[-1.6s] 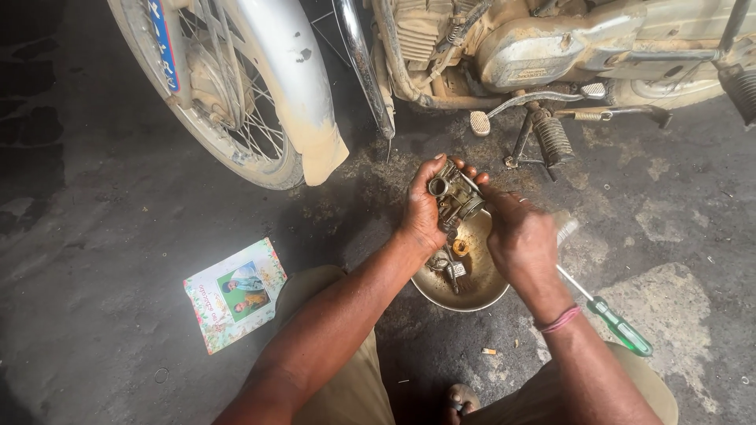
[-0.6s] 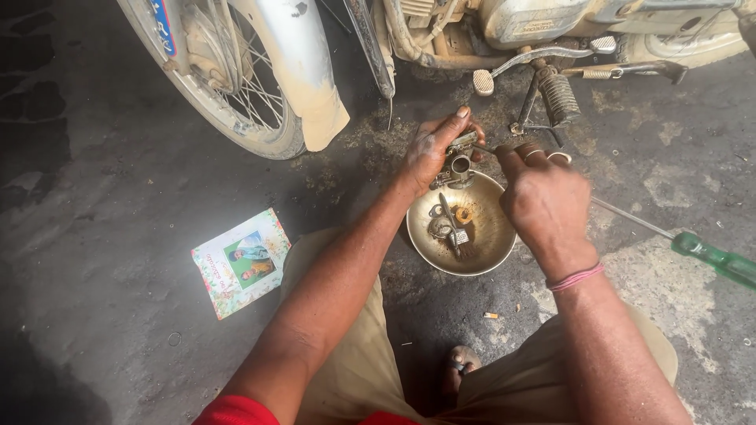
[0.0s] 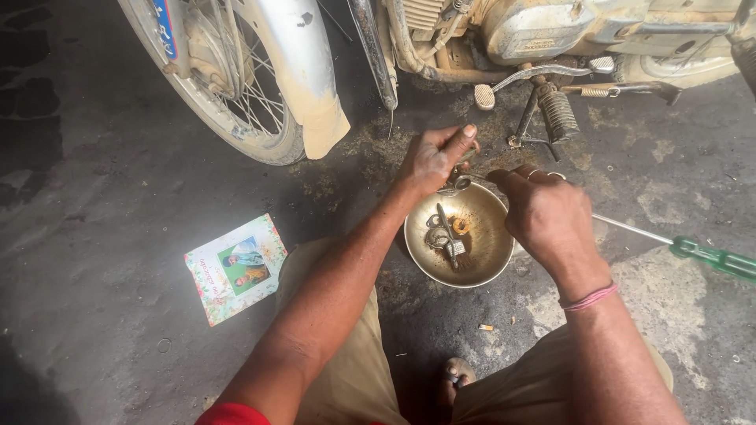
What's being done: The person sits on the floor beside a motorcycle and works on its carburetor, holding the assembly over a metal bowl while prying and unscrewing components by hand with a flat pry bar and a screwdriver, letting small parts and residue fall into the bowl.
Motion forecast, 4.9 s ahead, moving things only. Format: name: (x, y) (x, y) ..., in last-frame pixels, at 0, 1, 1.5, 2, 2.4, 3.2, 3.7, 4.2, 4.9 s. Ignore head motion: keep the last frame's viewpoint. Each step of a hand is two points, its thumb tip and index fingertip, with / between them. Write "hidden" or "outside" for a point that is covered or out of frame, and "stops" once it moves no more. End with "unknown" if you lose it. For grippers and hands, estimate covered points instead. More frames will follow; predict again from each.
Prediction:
metal carburetor: (462, 172) (456, 174) (442, 182) (441, 191) (441, 185) (440, 196) (440, 200) (438, 189) (434, 197)
green-handled screwdriver: (620, 224) (635, 262) (585, 303) stops
small dark-handled paintbrush: (452, 241) (452, 241) (452, 241) (450, 237) (468, 232) (486, 149) (485, 151) (490, 146) (532, 138)
left hand: (470, 128)/(477, 151) (461, 131)/(471, 156) (439, 132)/(456, 158) (434, 138)/(453, 161) (433, 140)/(453, 160) (450, 156)/(448, 165) (451, 157)/(459, 165) (450, 149)/(458, 161) (436, 162)/(443, 168)
right hand: (508, 192)/(486, 179) (556, 199)/(558, 198) (448, 236)/(464, 236) (440, 253)/(459, 250) (470, 245)/(478, 242) (483, 151)/(474, 160) (476, 151)/(476, 158) (485, 146)/(483, 157) (478, 140)/(468, 157)

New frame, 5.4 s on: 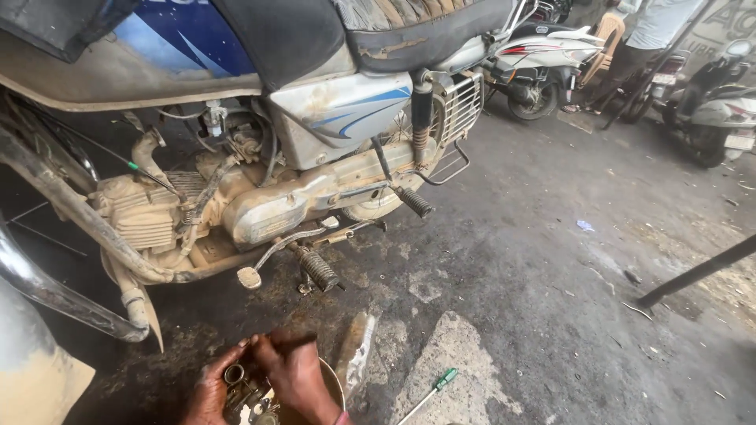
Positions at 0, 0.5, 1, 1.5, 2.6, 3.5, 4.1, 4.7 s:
metal carburetor: (244, 390) (260, 367) (249, 371) (249, 373) (254, 383) (231, 380) (227, 359) (261, 335)
small dark-handled paintbrush: (278, 342) (309, 330) (293, 338) (283, 351) (289, 332) (304, 398) stops
left hand: (236, 350)/(248, 345) (246, 339)/(264, 335) (243, 342)/(263, 329) (238, 343)/(260, 334) (248, 346)/(262, 340) (208, 347)/(229, 351) (201, 330)/(237, 339) (261, 329)/(271, 317)
right hand: (265, 327)/(260, 343) (286, 322)/(287, 327) (273, 324)/(277, 325) (261, 332)/(267, 333) (275, 325)/(278, 339) (418, 315)/(420, 313) outside (494, 275)/(486, 271)

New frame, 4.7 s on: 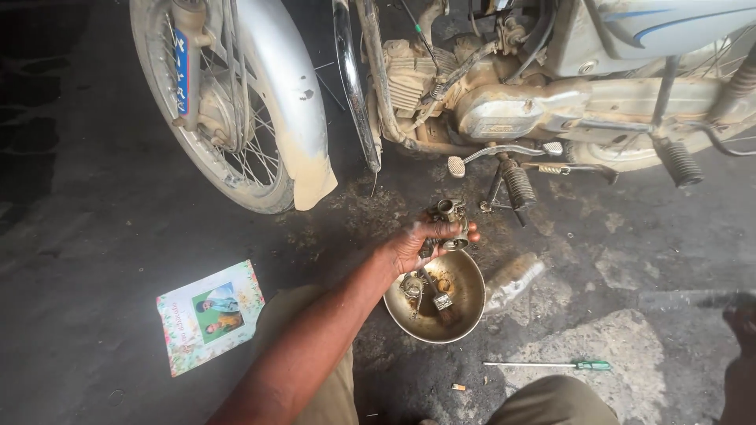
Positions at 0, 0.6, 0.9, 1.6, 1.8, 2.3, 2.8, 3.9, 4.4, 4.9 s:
metal carburetor: (448, 226) (446, 221) (450, 226) (453, 227) (452, 230) (455, 227) (457, 230) (457, 229) (460, 237) (460, 234)
flat dark metal pry bar: hidden (544, 186) (513, 202) (515, 202) (508, 208) (503, 221) (500, 226) (530, 212) (533, 243) (525, 234)
left hand: (453, 220)/(462, 217) (461, 249)/(458, 203) (466, 258)/(465, 206) (467, 258)/(468, 210) (465, 255)/(465, 209) (466, 258)/(466, 214) (467, 261)/(465, 214) (461, 261)/(465, 215) (459, 266)/(479, 230) (458, 269)/(480, 223)
right hand: (750, 337)/(738, 324) (516, 219)/(502, 228) (476, 228)/(485, 228) (472, 228)/(476, 223) (469, 230)/(475, 221) (470, 240)/(471, 238) (466, 239)/(468, 235) (482, 234)/(483, 230) (480, 244)/(481, 238) (476, 251)/(476, 243)

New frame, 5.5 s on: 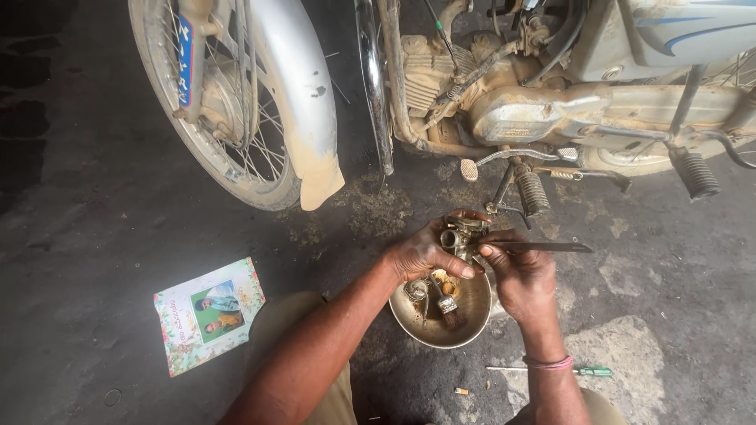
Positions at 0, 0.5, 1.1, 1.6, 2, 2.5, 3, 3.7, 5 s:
flat dark metal pry bar: (532, 246) (534, 238) (533, 242) (541, 237) (536, 236) (537, 236) (524, 221) (521, 222) (523, 201)
left hand: (464, 275)/(485, 219) (464, 279)/(487, 225) (468, 279)/(488, 227) (474, 270)/(482, 218) (478, 276)/(482, 225) (470, 264)/(477, 222) (456, 223)/(470, 215) (453, 191)/(478, 222) (468, 188)/(481, 211)
right hand: (480, 252)/(479, 245) (483, 253)/(483, 246) (479, 250)/(478, 245) (487, 242)/(489, 232) (484, 244)/(485, 238) (485, 238)/(484, 237) (482, 229)/(481, 225) (481, 228)/(478, 218) (489, 210)/(484, 211)

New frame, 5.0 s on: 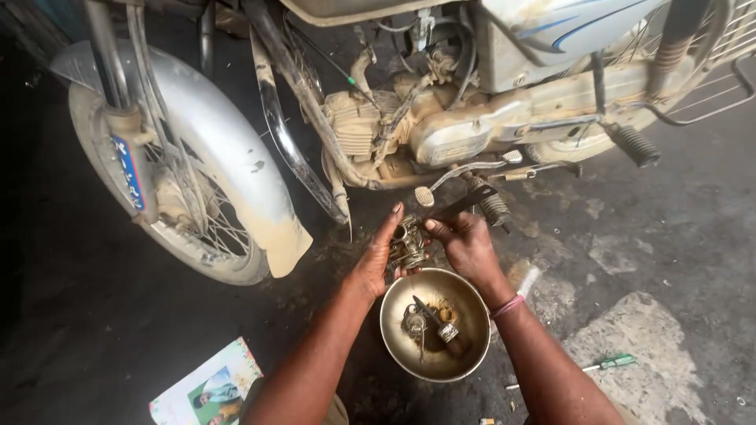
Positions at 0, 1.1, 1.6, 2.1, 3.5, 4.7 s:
metal carburetor: (408, 244) (414, 199) (444, 180) (448, 157) (420, 188) (411, 202)
flat dark metal pry bar: (456, 207) (485, 179) (492, 187) (492, 187) (497, 180) (470, 208)
left hand: (396, 208)/(422, 225) (414, 168)/(424, 176) (435, 151)/(442, 154) (455, 141)/(430, 140) (402, 161)/(405, 163) (386, 174)/(405, 180)
right hand: (428, 222)/(426, 224) (436, 191)/(441, 180) (466, 172)/(466, 165) (470, 171)/(463, 164) (447, 179)/(446, 179) (435, 189)/(432, 175)

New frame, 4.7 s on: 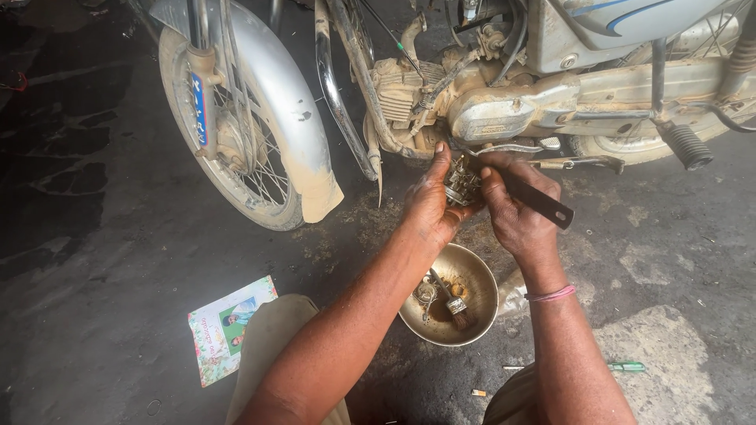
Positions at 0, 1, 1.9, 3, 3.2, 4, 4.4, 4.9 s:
metal carburetor: (462, 182) (468, 178) (463, 166) (446, 162) (437, 165) (451, 223) (445, 224) (442, 216)
flat dark metal pry bar: (522, 191) (549, 190) (529, 207) (525, 201) (525, 201) (527, 206) (489, 226) (488, 219)
left hand: (440, 150)/(459, 159) (463, 149)/(467, 166) (451, 129)/(453, 147) (442, 145)/(437, 120) (431, 149)/(426, 125) (446, 194)/(455, 196) (437, 190)/(450, 199) (435, 187)/(446, 195)
right hand: (488, 168)/(487, 153) (496, 176)/(489, 168) (491, 171)/(489, 161) (487, 175)/(482, 167) (485, 177)/(479, 173) (497, 187)/(490, 182) (460, 212)/(457, 210) (453, 217)/(452, 209)

